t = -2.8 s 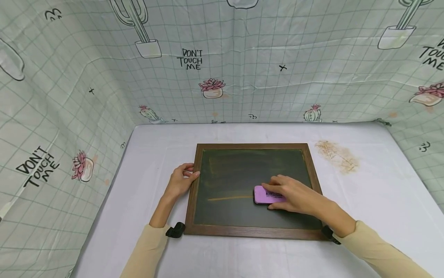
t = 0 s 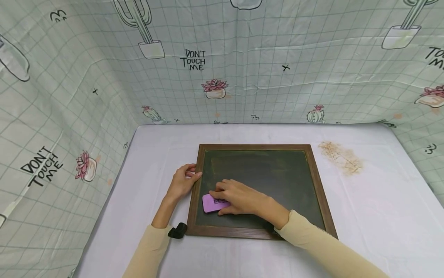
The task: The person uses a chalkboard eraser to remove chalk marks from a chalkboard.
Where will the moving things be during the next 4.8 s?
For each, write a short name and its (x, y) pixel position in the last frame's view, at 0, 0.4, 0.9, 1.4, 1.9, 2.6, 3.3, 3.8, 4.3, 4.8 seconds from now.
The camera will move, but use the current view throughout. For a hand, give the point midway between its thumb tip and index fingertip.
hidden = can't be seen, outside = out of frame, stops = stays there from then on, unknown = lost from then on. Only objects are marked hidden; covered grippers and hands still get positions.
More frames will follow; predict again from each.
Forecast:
purple chalkboard eraser: (218, 202) (227, 200) (240, 197) (252, 196) (263, 195) (277, 195) (284, 189) (298, 179) (310, 169) (326, 162)
right hand: (216, 204) (226, 201) (238, 199) (249, 197) (260, 195) (274, 195) (281, 190) (293, 180) (306, 171) (322, 164)

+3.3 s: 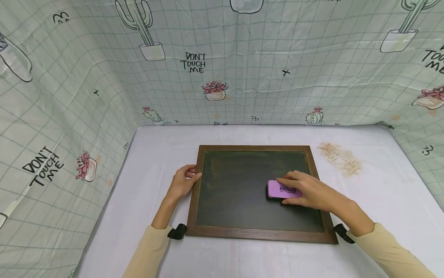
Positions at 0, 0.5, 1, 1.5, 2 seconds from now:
purple chalkboard eraser: (284, 190) (297, 180) (309, 170) (325, 163) (336, 157)
right hand: (281, 191) (292, 181) (306, 172) (321, 165) (334, 159)

